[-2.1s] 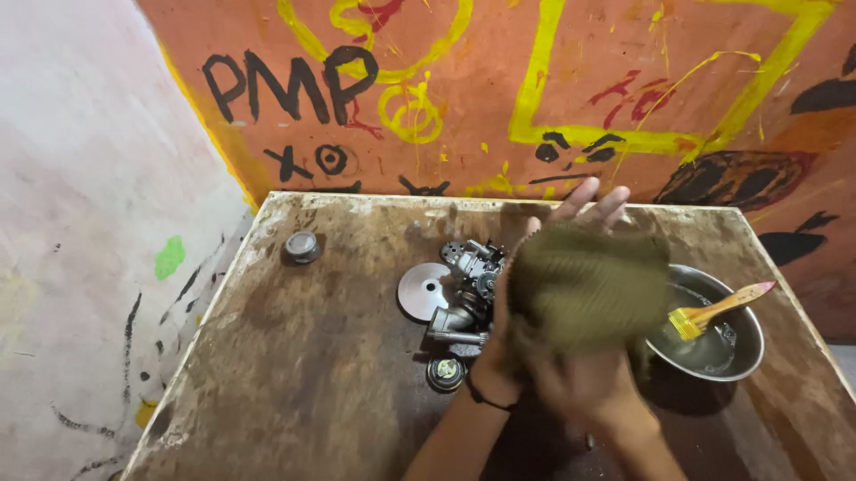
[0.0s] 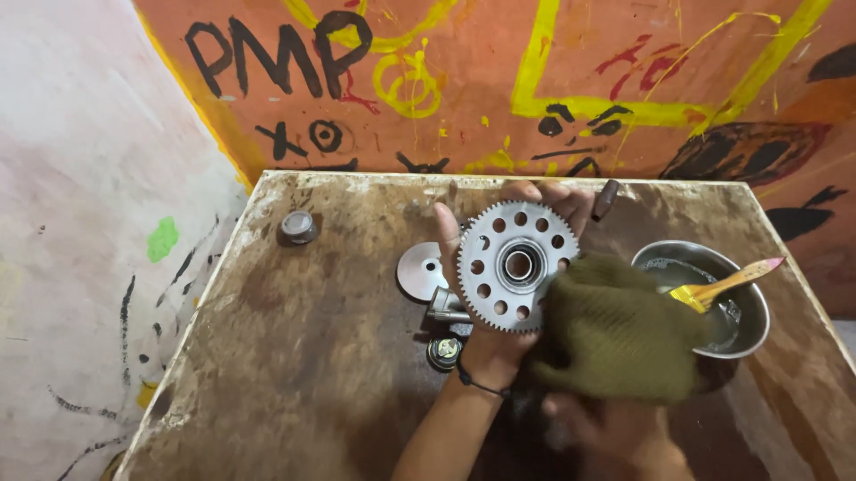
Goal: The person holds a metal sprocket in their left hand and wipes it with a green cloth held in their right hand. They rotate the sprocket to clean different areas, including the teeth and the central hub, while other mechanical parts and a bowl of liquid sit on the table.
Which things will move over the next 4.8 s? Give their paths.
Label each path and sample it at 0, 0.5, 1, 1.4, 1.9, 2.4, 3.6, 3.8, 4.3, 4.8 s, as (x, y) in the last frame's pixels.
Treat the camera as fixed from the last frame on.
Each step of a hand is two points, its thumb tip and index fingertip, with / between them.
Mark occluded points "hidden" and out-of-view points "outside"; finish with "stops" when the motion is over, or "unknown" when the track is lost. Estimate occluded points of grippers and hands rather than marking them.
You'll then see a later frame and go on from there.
metal sprocket with holes: (519, 266) (520, 264) (523, 269) (530, 284) (523, 280) (522, 277) (529, 276) stops
olive green knit cloth: hidden hidden (603, 354) (597, 361) (585, 375) (584, 371) (603, 353) (614, 355) (621, 352) (630, 349)
left hand: (431, 202)/(529, 207) (433, 201)/(533, 210) (432, 208)/(534, 221) (445, 207)/(543, 223) (439, 205)/(541, 226) (444, 200)/(538, 222) (446, 208)/(541, 225) (448, 206)/(546, 225) (439, 214)/(541, 230) (447, 206)/(551, 231)

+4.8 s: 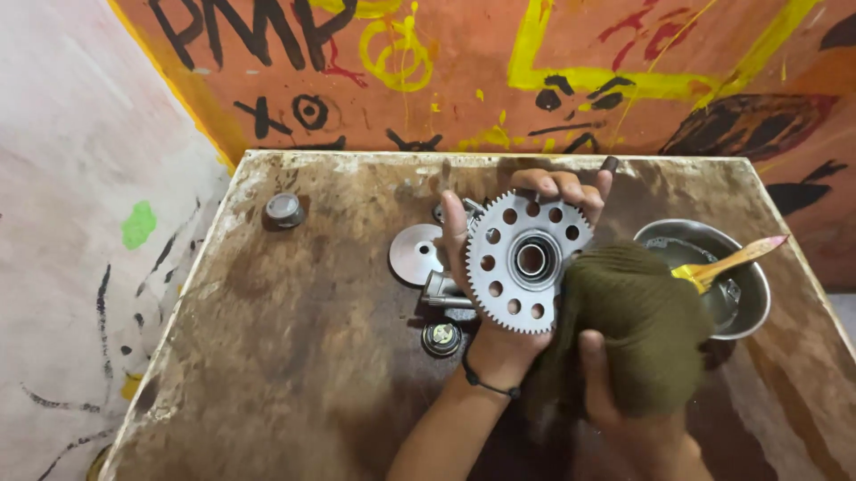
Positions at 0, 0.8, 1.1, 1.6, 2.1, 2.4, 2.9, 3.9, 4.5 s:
metal sprocket with holes: (531, 259) (529, 267) (526, 270) (535, 274) (542, 271) (563, 264) (583, 264) (657, 250) (602, 248)
olive green knit cloth: (629, 331) (619, 340) (590, 367) (614, 321) (598, 332) (589, 338) (631, 305) (743, 271) (660, 287)
left hand: (439, 186)/(549, 211) (437, 194)/(543, 226) (433, 194)/(542, 217) (445, 195)/(547, 220) (492, 170)/(608, 173) (507, 160)/(661, 150) (542, 199)/(697, 185) (619, 227)/(618, 203) (581, 202)/(592, 213)
right hand: (558, 336)/(565, 340) (562, 378)/(574, 322) (555, 378)/(565, 327) (567, 305)/(602, 233) (480, 374)/(597, 202) (430, 398)/(484, 244) outside/(571, 381) (727, 216)/(734, 201) (669, 254)/(669, 229)

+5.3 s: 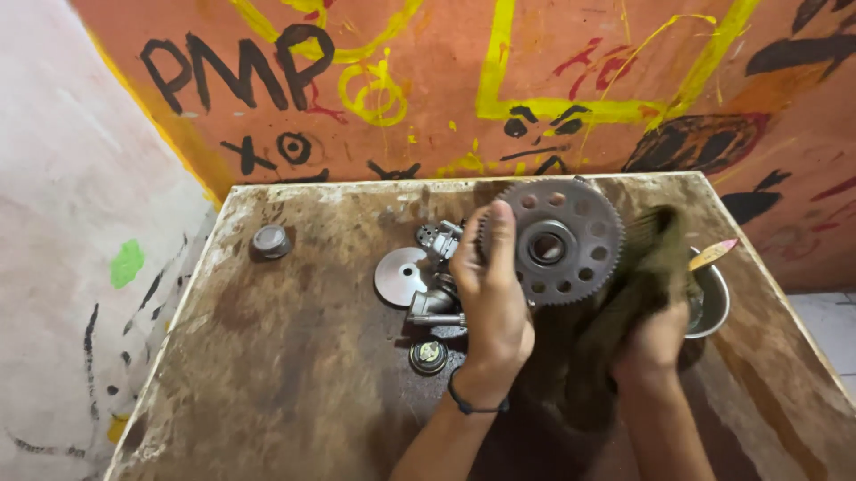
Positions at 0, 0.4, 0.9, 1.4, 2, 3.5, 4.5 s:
metal sprocket with holes: (551, 243) (586, 231) (558, 246) (561, 240) (575, 257) (520, 237) (664, 256)
olive green knit cloth: (629, 307) (626, 283) (610, 286) (612, 281) (643, 269) (579, 318) (671, 228)
left hand: (501, 206)/(526, 207) (524, 219)/(537, 222) (528, 210)/(550, 232) (515, 219)/(544, 230) (559, 210)/(586, 217) (474, 206)/(512, 221) (687, 314)/(662, 216)
right hand: (673, 250)/(648, 231) (628, 256)/(623, 233) (599, 268)/(607, 231) (596, 267)/(604, 236) (646, 234)/(632, 222) (536, 307)/(541, 271) (628, 266)/(631, 244)

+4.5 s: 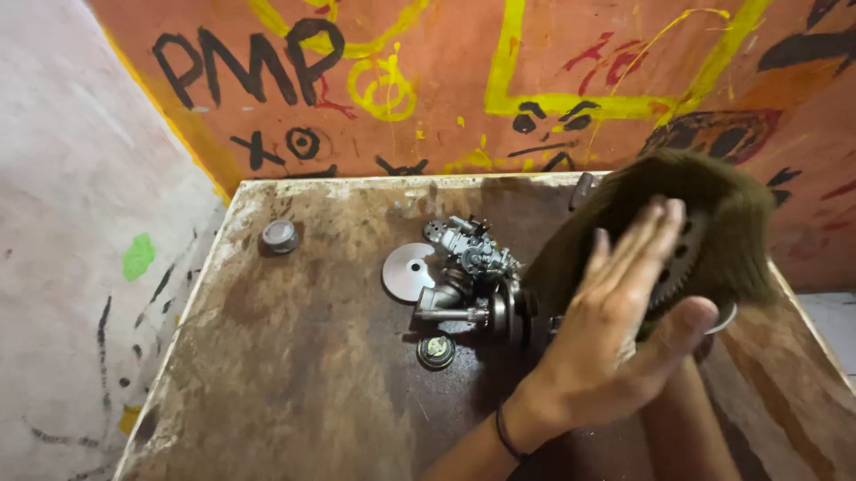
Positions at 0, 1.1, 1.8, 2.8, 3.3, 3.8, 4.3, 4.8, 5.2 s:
metal sprocket with holes: (662, 254) (696, 267) hidden hidden hidden (586, 241) (530, 261) (541, 269) (555, 261)
olive green knit cloth: (669, 227) (657, 289) (675, 262) (591, 268) (586, 269) (639, 249) (682, 322) (608, 289) (608, 281)
left hand: (684, 308)/(659, 215) (552, 267)/(603, 240) (664, 309)/(682, 244) (540, 218)/(553, 240) (553, 217)/(550, 239) (584, 235)/(576, 250) (482, 214)/(501, 251) (499, 234)/(495, 228) (484, 254)/(552, 167)
right hand: (626, 265)/(630, 244) (748, 273)/(722, 245) (744, 278)/(691, 204) (603, 236)/(601, 211) (659, 239)/(631, 266) (703, 209)/(670, 197) (688, 276)/(683, 266) (614, 262)/(618, 239) (617, 241)/(601, 227)

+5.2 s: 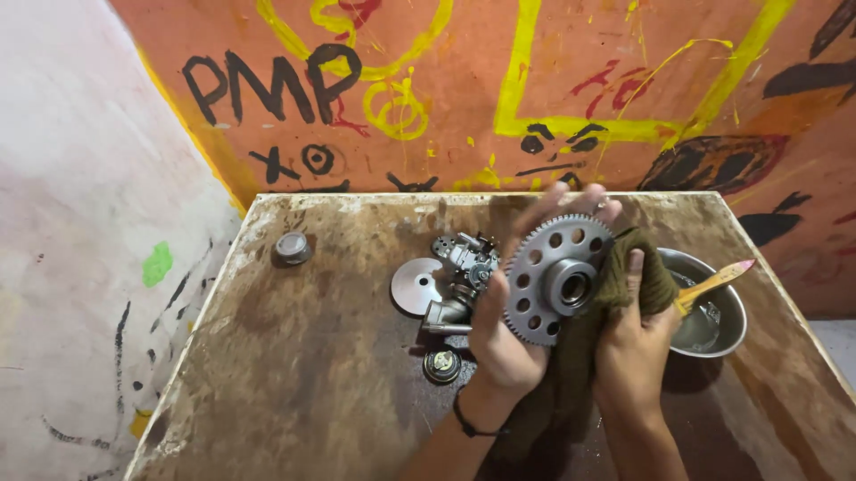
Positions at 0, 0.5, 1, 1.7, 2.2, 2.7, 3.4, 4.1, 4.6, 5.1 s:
metal sprocket with holes: (562, 279) (552, 269) (562, 272) (579, 290) (577, 289) (583, 305) (580, 326) (564, 309) (576, 327) (580, 314)
olive green knit cloth: (615, 301) (615, 305) (628, 301) (645, 318) (662, 292) (644, 341) (636, 358) (633, 345) (652, 334) (667, 308)
left hand: (492, 272)/(560, 190) (461, 254)/(516, 236) (527, 247)/(544, 249) (546, 253)/(567, 255) (558, 252)/(578, 258) (573, 261)/(592, 271) (574, 275)/(590, 292) (547, 260)/(569, 274) (572, 287)/(587, 303) (577, 265)/(593, 290)
right hand: (625, 261)/(609, 247) (599, 277)/(609, 253) (611, 274)/(631, 259) (630, 277)/(658, 263) (635, 266)/(661, 244) (640, 305)/(653, 278) (629, 316)/(644, 288) (615, 313)/(632, 287) (625, 301)/(642, 276) (646, 283)/(658, 266)

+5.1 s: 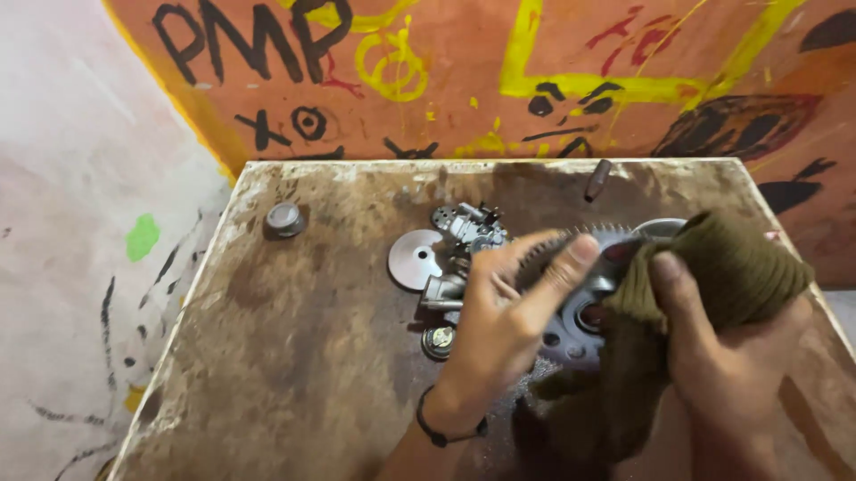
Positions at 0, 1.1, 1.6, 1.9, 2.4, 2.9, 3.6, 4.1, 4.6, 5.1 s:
metal sprocket with holes: (588, 301) (592, 289) (554, 270) (560, 272) (533, 259) (562, 252) (575, 222) (551, 229) (524, 239) (519, 236)
olive green knit cloth: (682, 294) (662, 295) (632, 284) (632, 294) (674, 321) (590, 342) (576, 316) (593, 295) (601, 286) (605, 303)
left hand: (589, 248)/(605, 276) (601, 257)/(607, 261) (520, 229)/(543, 245) (517, 235)/(532, 235) (490, 235)/(503, 234) (544, 261)/(567, 224) (537, 253)/(578, 193) (545, 249)/(579, 201) (478, 230)/(511, 130) (420, 214)/(513, 138)
right hand: (661, 267)/(674, 249) (672, 262)/(675, 243) (630, 250)/(626, 236) (632, 263)/(641, 250) (637, 306)/(663, 275) (609, 331)/(588, 293) (598, 283)/(568, 256) (550, 299)/(550, 272) (560, 298)/(566, 263) (590, 313)/(582, 293)

